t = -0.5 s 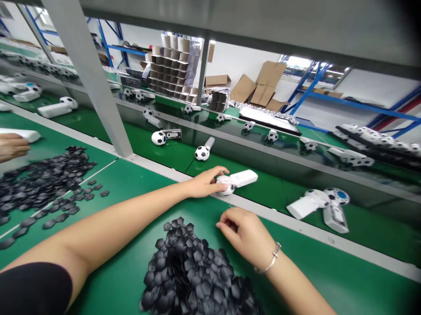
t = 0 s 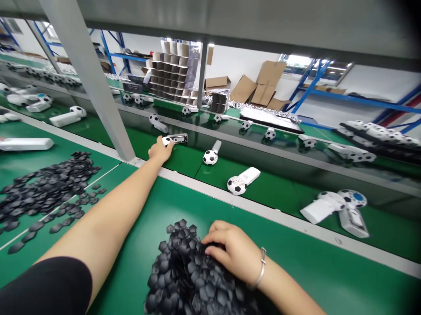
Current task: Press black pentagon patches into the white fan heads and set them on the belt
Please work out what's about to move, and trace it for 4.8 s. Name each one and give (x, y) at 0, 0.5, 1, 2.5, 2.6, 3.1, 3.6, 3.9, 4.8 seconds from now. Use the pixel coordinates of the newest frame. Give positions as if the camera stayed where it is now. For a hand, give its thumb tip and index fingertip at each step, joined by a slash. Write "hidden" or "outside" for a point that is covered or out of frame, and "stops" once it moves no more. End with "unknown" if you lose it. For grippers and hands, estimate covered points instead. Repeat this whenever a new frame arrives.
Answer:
white soccer-ball handheld fan: (174, 140) (199, 145) (227, 208) (228, 204) (225, 200) (214, 206) (217, 204) (218, 200) (206, 204)
left hand: (174, 143)/(163, 138) (192, 161)/(188, 144) (214, 221)/(226, 209) (214, 213)/(221, 199) (215, 213)/(218, 198) (210, 238)/(221, 214) (221, 238)/(222, 214) (220, 227)/(222, 207) (217, 237)/(222, 210)
right hand: (207, 252)/(200, 247) (210, 250)/(205, 243) (229, 222)/(223, 220) (211, 247)/(202, 245) (213, 244)/(203, 242) (227, 227)/(219, 228) (227, 227)/(228, 231) (233, 256)/(225, 257) (228, 226)/(226, 231)

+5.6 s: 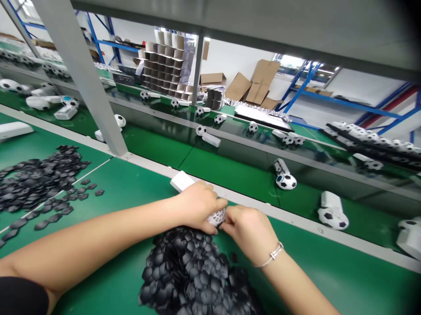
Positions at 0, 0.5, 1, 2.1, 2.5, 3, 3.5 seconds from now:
white soccer-ball handheld fan: (201, 200) (199, 191) (201, 195) (208, 199) (212, 201) (213, 201) (200, 157)
left hand: (217, 233)/(218, 208) (216, 213)/(216, 198) (214, 216)/(219, 190) (209, 218)/(218, 189) (215, 220)/(219, 193) (208, 214)/(222, 190) (201, 165)/(200, 149)
right hand: (225, 222)/(229, 226) (243, 254)/(236, 261) (232, 256)/(223, 260) (230, 241)/(221, 247) (216, 210)/(211, 211) (217, 209)/(223, 213) (217, 252)/(211, 255)

